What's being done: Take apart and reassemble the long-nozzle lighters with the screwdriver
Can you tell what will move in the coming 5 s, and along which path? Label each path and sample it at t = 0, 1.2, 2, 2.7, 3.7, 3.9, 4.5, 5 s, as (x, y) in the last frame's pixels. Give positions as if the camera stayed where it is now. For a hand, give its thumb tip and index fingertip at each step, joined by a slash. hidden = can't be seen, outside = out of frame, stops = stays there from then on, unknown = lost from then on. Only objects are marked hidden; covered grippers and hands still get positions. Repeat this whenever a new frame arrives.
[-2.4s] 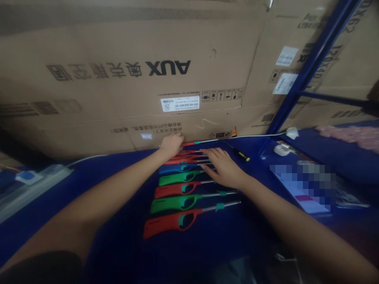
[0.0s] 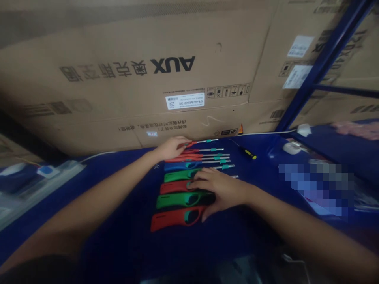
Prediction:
red long-nozzle lighter: (179, 218) (183, 223) (186, 219) (184, 222) (183, 223) (183, 224) (189, 217) (178, 214)
green long-nozzle lighter: (181, 200) (190, 199) stops
left hand: (187, 147)/(194, 142) (197, 203)/(195, 187) (188, 226)/(182, 216) (186, 230)/(181, 220) (187, 228)/(181, 220) (187, 228)/(181, 222) (188, 224)/(189, 209) (178, 202)/(184, 195)
right hand: (204, 222)/(188, 189) (239, 149)/(242, 142) (196, 231)/(194, 213) (197, 227)/(194, 213) (192, 229)/(194, 218) (192, 231)/(194, 217) (211, 214)/(207, 206) (213, 205)/(211, 207)

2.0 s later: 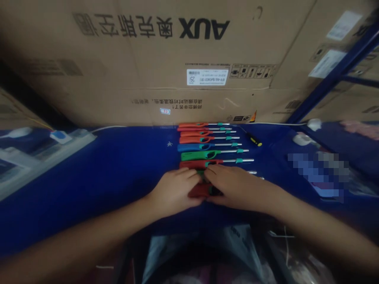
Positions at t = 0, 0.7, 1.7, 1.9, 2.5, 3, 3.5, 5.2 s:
red long-nozzle lighter: (201, 190) (199, 193) (199, 193) (199, 194) (206, 188) (199, 183) (199, 181) (195, 191)
metal lighter nozzle assembly with teal parts: hidden hidden hidden hidden hidden (221, 182) (219, 177) (217, 170)
left hand: (201, 197)/(196, 188) (199, 199)/(194, 191) (201, 198)/(195, 191) (201, 198)/(195, 193) (204, 194)/(203, 182) (199, 173)/(202, 169) (197, 182)/(195, 176) (204, 185)/(201, 172)
right hand: (210, 200)/(209, 186) (209, 198)/(207, 186) (206, 199)/(208, 190) (207, 200)/(208, 189) (226, 187)/(221, 181) (229, 180)/(226, 181) (220, 178)/(219, 179) (220, 182)/(209, 174)

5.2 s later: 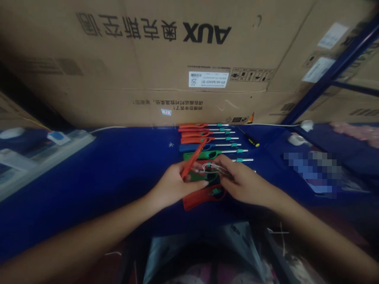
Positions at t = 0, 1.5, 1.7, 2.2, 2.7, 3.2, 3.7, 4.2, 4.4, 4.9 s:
red long-nozzle lighter: (200, 189) (204, 193) (205, 191) (172, 191) (134, 144) (143, 133) (149, 130) (155, 127) stops
metal lighter nozzle assembly with teal parts: (220, 169) (261, 131) (267, 135) stops
left hand: (208, 184)/(204, 171) (204, 201)/(204, 191) (204, 199)/(204, 189) (154, 194)/(163, 191) (128, 146)/(133, 143) (140, 136)/(143, 132) (141, 133)/(145, 129) (160, 132)/(157, 128) (159, 132)/(155, 129) (160, 129)/(157, 125)
right hand: (223, 181)/(212, 173) (254, 125)/(257, 122) (254, 124)/(259, 120) (215, 159)/(214, 158) (209, 186)/(207, 174) (209, 186)/(207, 174) (209, 186)/(206, 173) (210, 188)/(207, 174) (210, 188)/(208, 175) (210, 187)/(205, 173)

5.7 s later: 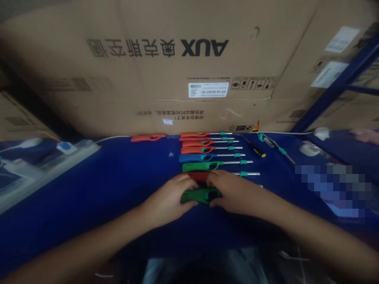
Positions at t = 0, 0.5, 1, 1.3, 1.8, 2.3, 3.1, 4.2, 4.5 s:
green long-nozzle lighter: (200, 196) (202, 195) (203, 195) (205, 196) (207, 192) (203, 182) (198, 187) (168, 160) (166, 160)
metal lighter nozzle assembly with teal parts: hidden hidden hidden hidden hidden (217, 176) (215, 177) (222, 159) (185, 206)
left hand: (196, 200)/(198, 192) (199, 200)/(205, 193) (200, 199)/(206, 194) (203, 202)/(206, 194) (204, 199)/(204, 191) (197, 182)/(196, 173) (199, 193)/(195, 185) (180, 172)/(178, 168) (183, 170)/(180, 165)
right hand: (213, 205)/(209, 190) (215, 206)/(212, 192) (214, 208)/(214, 193) (212, 206)/(212, 193) (212, 205)/(211, 186) (209, 184)/(213, 183) (210, 181)/(212, 184) (213, 162)/(219, 168) (187, 218)/(189, 203)

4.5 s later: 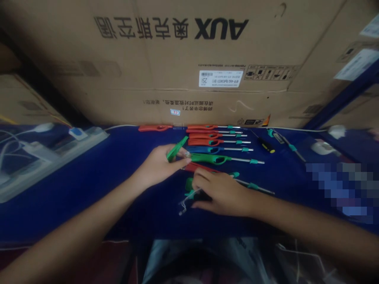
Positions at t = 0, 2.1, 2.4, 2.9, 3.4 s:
green long-nozzle lighter: (177, 149) (212, 188) (214, 187) (206, 191) (204, 188)
metal lighter nozzle assembly with teal parts: (192, 194) (274, 131) (287, 143) stops
left hand: (191, 161)/(188, 156) (207, 196)/(213, 186) (207, 193)/(214, 183) (194, 197)/(203, 182) (193, 192)/(197, 183)
right hand: (193, 206)/(196, 192) (259, 122)/(265, 116) (231, 157)/(228, 154) (223, 191)/(221, 179) (222, 189)/(225, 189)

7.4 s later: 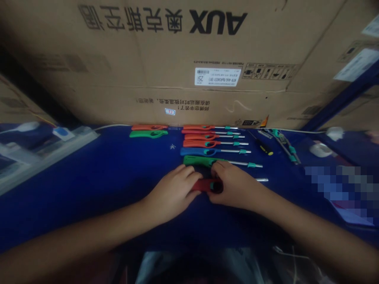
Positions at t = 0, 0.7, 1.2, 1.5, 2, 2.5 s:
red long-nozzle lighter: (205, 185) (207, 185) (211, 183) (210, 173) (205, 166) (189, 151)
left hand: (198, 190)/(200, 182) (201, 190)/(209, 182) (204, 186)/(210, 178) (201, 178)/(207, 170) (196, 166)/(201, 159) (191, 157)/(192, 149)
right hand: (212, 190)/(214, 181) (211, 192)/(212, 183) (217, 193)/(217, 177) (222, 176)/(223, 174) (214, 174)/(218, 178) (215, 165)/(217, 171)

